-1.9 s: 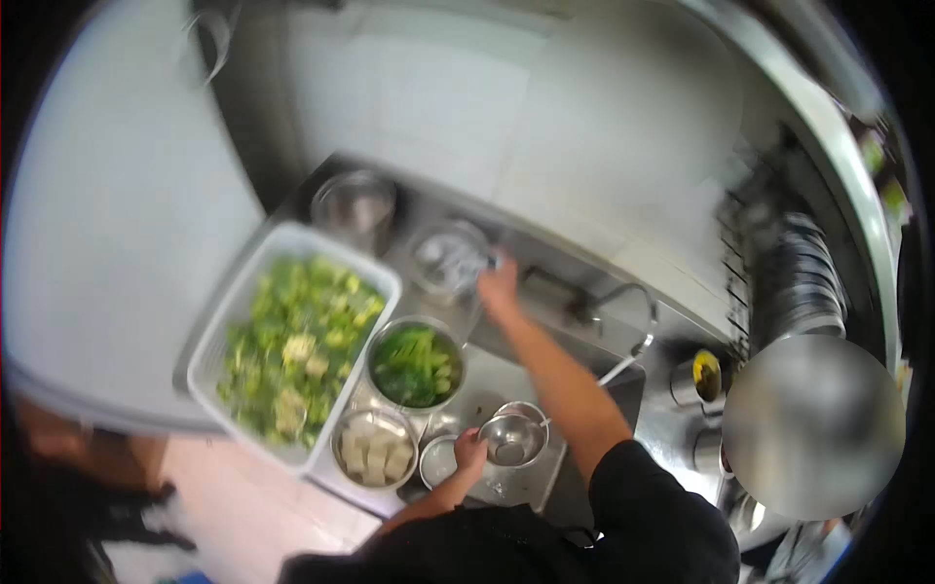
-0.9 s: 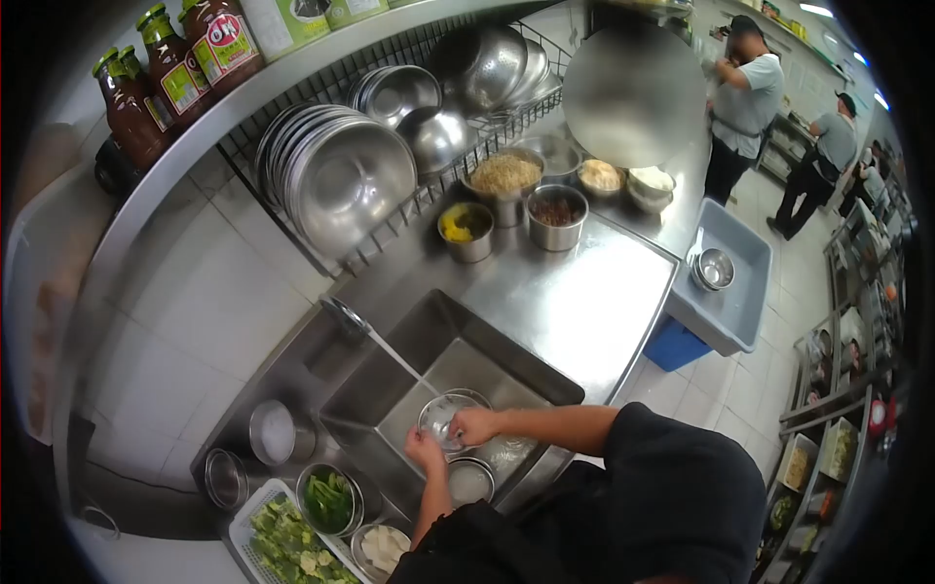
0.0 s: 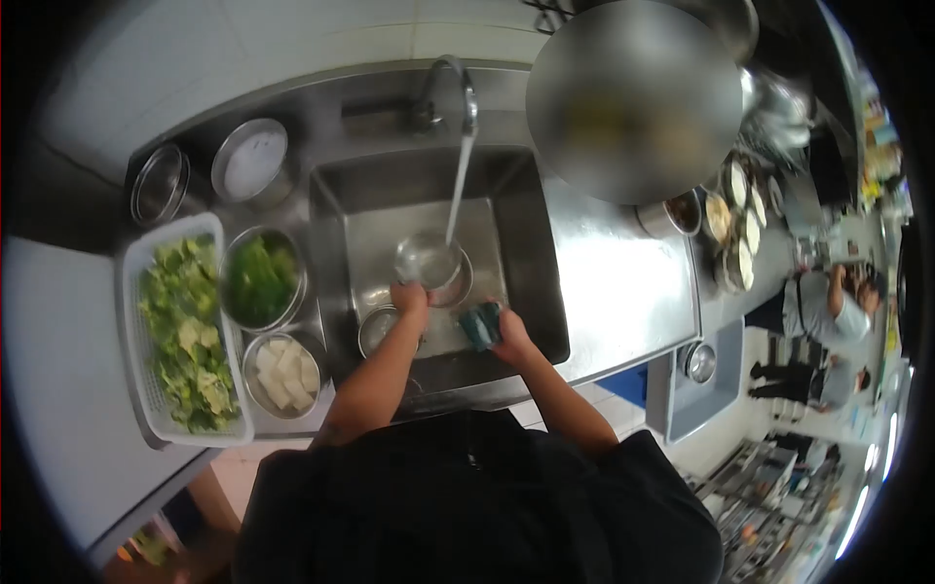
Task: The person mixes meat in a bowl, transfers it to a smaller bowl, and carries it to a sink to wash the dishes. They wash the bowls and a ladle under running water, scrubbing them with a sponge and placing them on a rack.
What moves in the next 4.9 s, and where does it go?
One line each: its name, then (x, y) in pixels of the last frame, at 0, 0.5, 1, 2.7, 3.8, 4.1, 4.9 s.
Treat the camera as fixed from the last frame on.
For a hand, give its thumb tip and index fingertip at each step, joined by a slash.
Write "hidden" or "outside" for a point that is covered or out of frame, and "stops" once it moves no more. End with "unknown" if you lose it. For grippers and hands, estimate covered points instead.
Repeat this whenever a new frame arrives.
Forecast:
blue and green sponge: (481, 324) (498, 333) (481, 326) (480, 291) (483, 346) (473, 346) (485, 328)
small steel bowl: (427, 260) (376, 234) (376, 234) (376, 234) hidden hidden hidden
small steel bowl: (380, 333) (393, 336) (393, 331) (429, 252) (381, 237) stops
small steel bowl: hidden hidden hidden (417, 344) (391, 331) (388, 331) hidden
left hand: (415, 275)/(416, 277) (373, 316)/(368, 312) (387, 317)/(387, 312) (437, 278)/(446, 275) (363, 331)/(358, 323) (365, 333)/(361, 324) (383, 255)/(373, 251)
right hand: (493, 298)/(479, 303) (511, 310)/(493, 313) (507, 302)/(483, 312) (475, 311)/(473, 291) (486, 327)/(478, 331) (479, 326)/(471, 335) (498, 309)/(485, 315)

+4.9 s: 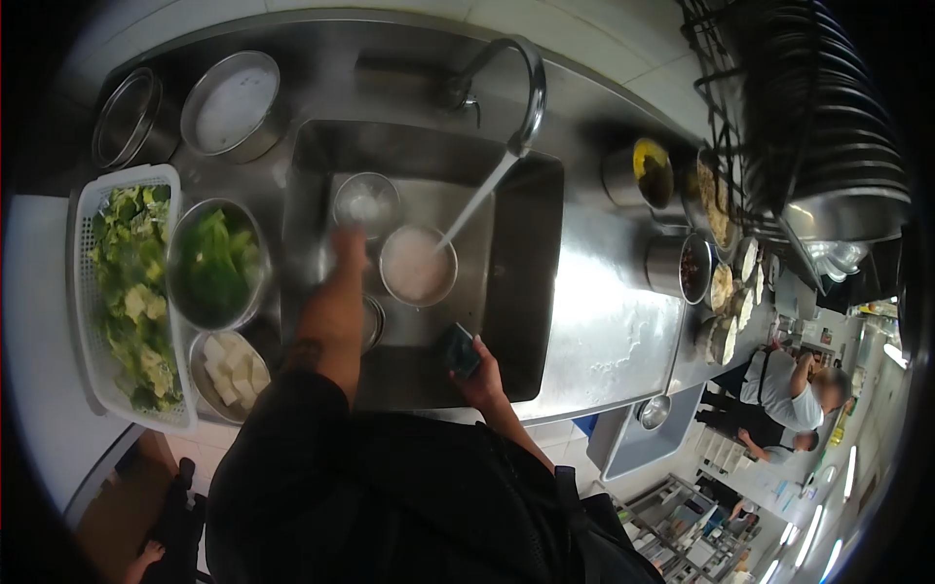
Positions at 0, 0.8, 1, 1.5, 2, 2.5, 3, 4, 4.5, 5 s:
blue and green sponge: (460, 350) (459, 356) (459, 355) (439, 341) (461, 319) (501, 321) (463, 351) (455, 360) (451, 358) (462, 353)
small steel bowl: hidden (445, 262) (452, 271) (457, 330) (471, 323) (459, 325) (379, 218) (361, 209) stops
small steel bowl: hidden (353, 337) (353, 337) (353, 337) (353, 337) (353, 337) (353, 337) (356, 322) (355, 324) (464, 257)
left hand: (363, 226)/(354, 218) (421, 269)/(417, 268) (424, 274)/(421, 274) (436, 314)/(429, 312) (435, 314)/(432, 319) (418, 336)/(413, 335) (370, 245)/(372, 248) (336, 328)/(330, 325) (348, 324)/(338, 315) (444, 237)/(438, 229)
right hand: (479, 333)/(463, 334) (479, 339)/(463, 339) (480, 341)/(464, 338) (445, 343)/(443, 326) (461, 328)/(461, 315) (510, 322)/(497, 316) (472, 345)/(464, 344) (462, 348)/(455, 348) (457, 347)/(452, 347) (466, 346)/(460, 345)

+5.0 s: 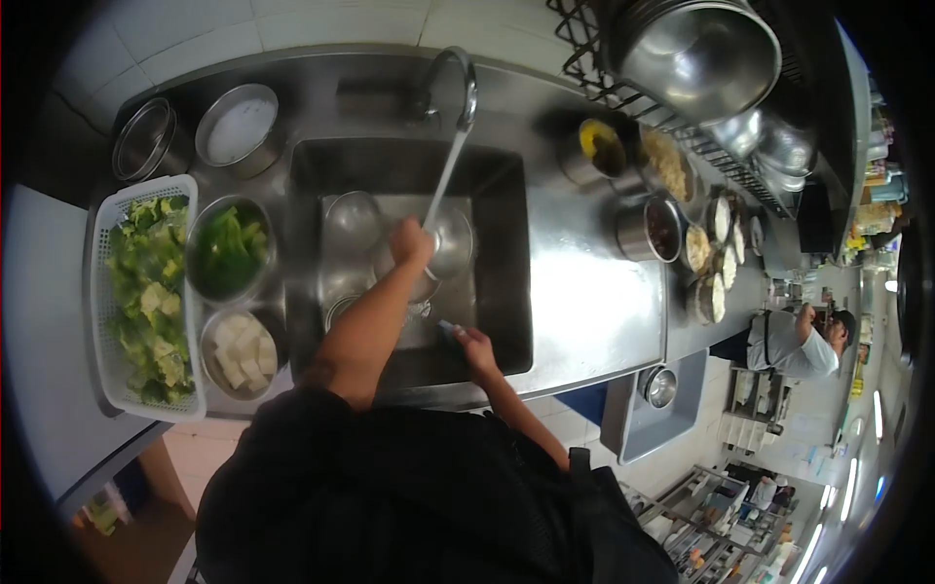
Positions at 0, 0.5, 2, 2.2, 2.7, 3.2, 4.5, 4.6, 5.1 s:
blue and green sponge: (453, 333) hidden (440, 343) (443, 345) (434, 344) (440, 344) (441, 336) (442, 337) (455, 291)
small steel bowl: (443, 241) (452, 297) (395, 262) (357, 231) (353, 219) stops
small steel bowl: (346, 314) (346, 314) (346, 314) (346, 314) (357, 327) (353, 328) (403, 272) (433, 245) (427, 280)
left hand: (424, 228)/(418, 223) (437, 284)/(431, 288) (382, 288)/(377, 288) (359, 259)/(357, 263) (334, 324)/(323, 319) (343, 320)/(330, 316) (398, 249)/(400, 238) (420, 226)/(422, 217) (423, 259)/(422, 250)
right hand: (455, 324)/(451, 328) (422, 317)/(417, 296) (451, 322)/(442, 330) (452, 323)/(444, 330) (442, 326)/(433, 333) (442, 328)/(436, 333) (445, 324)/(440, 329) (448, 325)/(442, 329) (453, 294)/(453, 286)

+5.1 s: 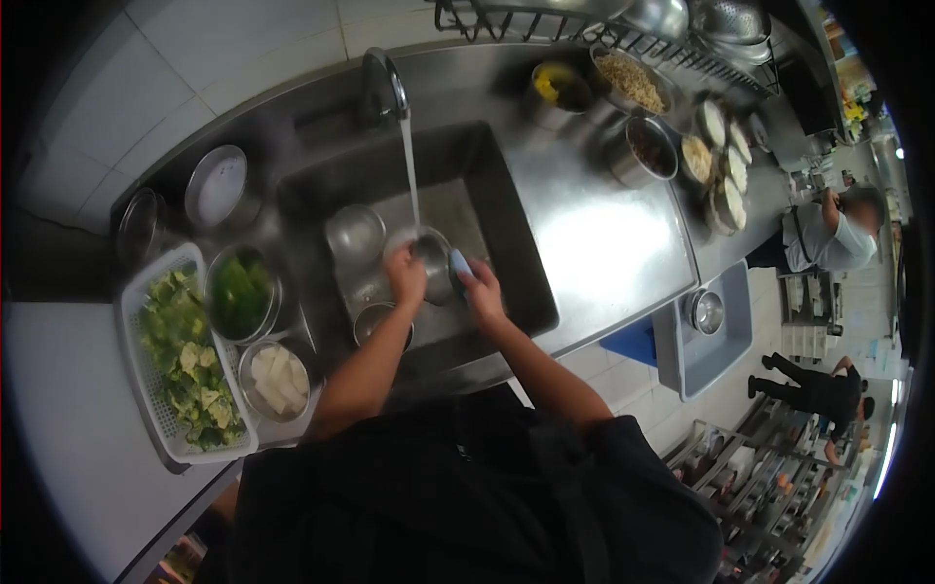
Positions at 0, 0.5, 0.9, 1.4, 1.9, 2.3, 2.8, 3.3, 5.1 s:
blue and green sponge: (459, 269) (436, 264) (444, 276) (448, 310) (473, 319) (472, 322) (471, 316) (481, 312) (481, 270)
small steel bowl: (431, 266) (435, 256) (411, 253) (409, 255) (354, 234) stops
small steel bowl: (378, 327) (378, 327) (378, 327) (378, 327) (388, 331) (393, 331) (379, 326) (441, 217) (470, 304)
left hand: (420, 247)/(418, 240) (419, 242)/(414, 234) (417, 270)/(423, 266) (400, 262)/(403, 275) (369, 323)/(359, 321) (364, 325)/(355, 320) (361, 311)/(350, 305) (417, 213)/(412, 215) (450, 304)/(458, 293)
right hand: (457, 272)/(456, 265) (433, 273)/(428, 262) (451, 288)/(448, 261) (455, 282)/(447, 287) (473, 307)/(473, 313) (471, 306)/(471, 311) (472, 303)/(471, 308) (482, 296)/(479, 301) (470, 275)/(470, 268)

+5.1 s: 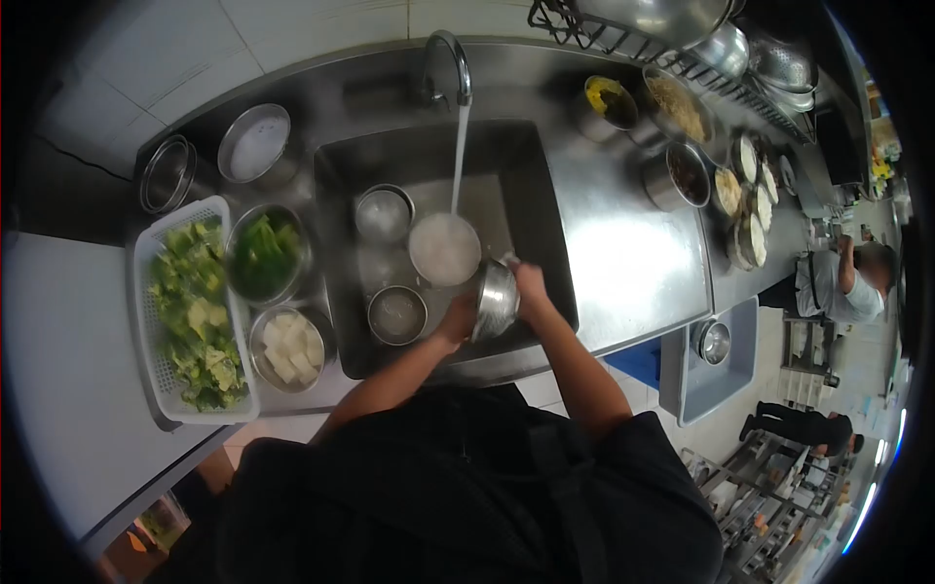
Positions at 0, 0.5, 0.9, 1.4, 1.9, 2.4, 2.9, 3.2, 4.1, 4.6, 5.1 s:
blue and green sponge: (510, 267) (497, 308) (489, 309) (491, 307) (503, 303) (479, 266) (464, 248) (473, 258) (465, 264) (265, 120) (251, 151)
small steel bowl: (494, 299) (383, 213) stops
small steel bowl: (397, 314) (397, 314) (405, 315) (399, 282) (482, 202) (473, 259) (486, 259) (482, 240) (421, 254) (421, 212) (434, 212)
left hand: (476, 297)/(485, 286) (392, 255)/(391, 260) (381, 309)/(372, 302) (375, 280)/(371, 275) (453, 215)/(450, 217) (470, 242)/(462, 251) (461, 235)/(450, 256) (456, 220)/(447, 239) (404, 273)/(393, 271) (421, 230)/(410, 228) (422, 234)/(408, 223)
right hand: (499, 270)/(499, 264) (501, 297)/(499, 305) (492, 298)/(492, 302) (497, 294)/(497, 299) (513, 289)/(508, 296) (485, 276)/(483, 265) (464, 257)/(464, 240) (469, 268)/(461, 258) (473, 248)/(461, 247) (368, 127)/(358, 135) (436, 211)/(436, 210)

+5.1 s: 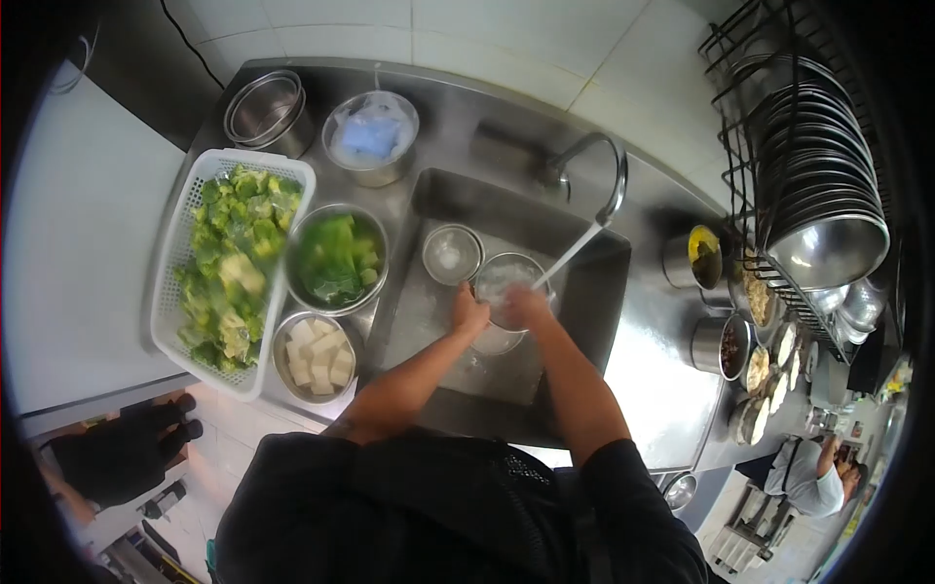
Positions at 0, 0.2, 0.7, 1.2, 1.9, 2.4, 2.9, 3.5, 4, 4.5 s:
small steel bowl: (453, 254) (453, 254) (453, 254) (453, 254) (453, 254) (453, 254) (453, 254) (453, 254) (453, 254) (528, 269)
small steel bowl: (510, 291) (530, 298) (527, 286) (544, 287) (513, 274) (548, 283) (542, 282) (215, 189) (254, 110) (268, 111)
left hand: (488, 303)/(478, 284) (494, 308)/(486, 289) (498, 293)/(495, 281) (519, 277)/(515, 271) (494, 267)/(489, 265) (512, 285)/(506, 290) (507, 271)/(496, 276) (165, 202)/(163, 215) (221, 127)/(218, 125) (534, 258)/(531, 258)
right hand: (508, 284)/(507, 282) (510, 282)/(510, 280) (532, 280)/(532, 275) (592, 302)/(601, 293) (545, 288)/(546, 283) (539, 260)/(544, 261) (602, 298)/(601, 307) (545, 285)/(543, 281) (550, 238)/(549, 233) (532, 312)/(533, 309)

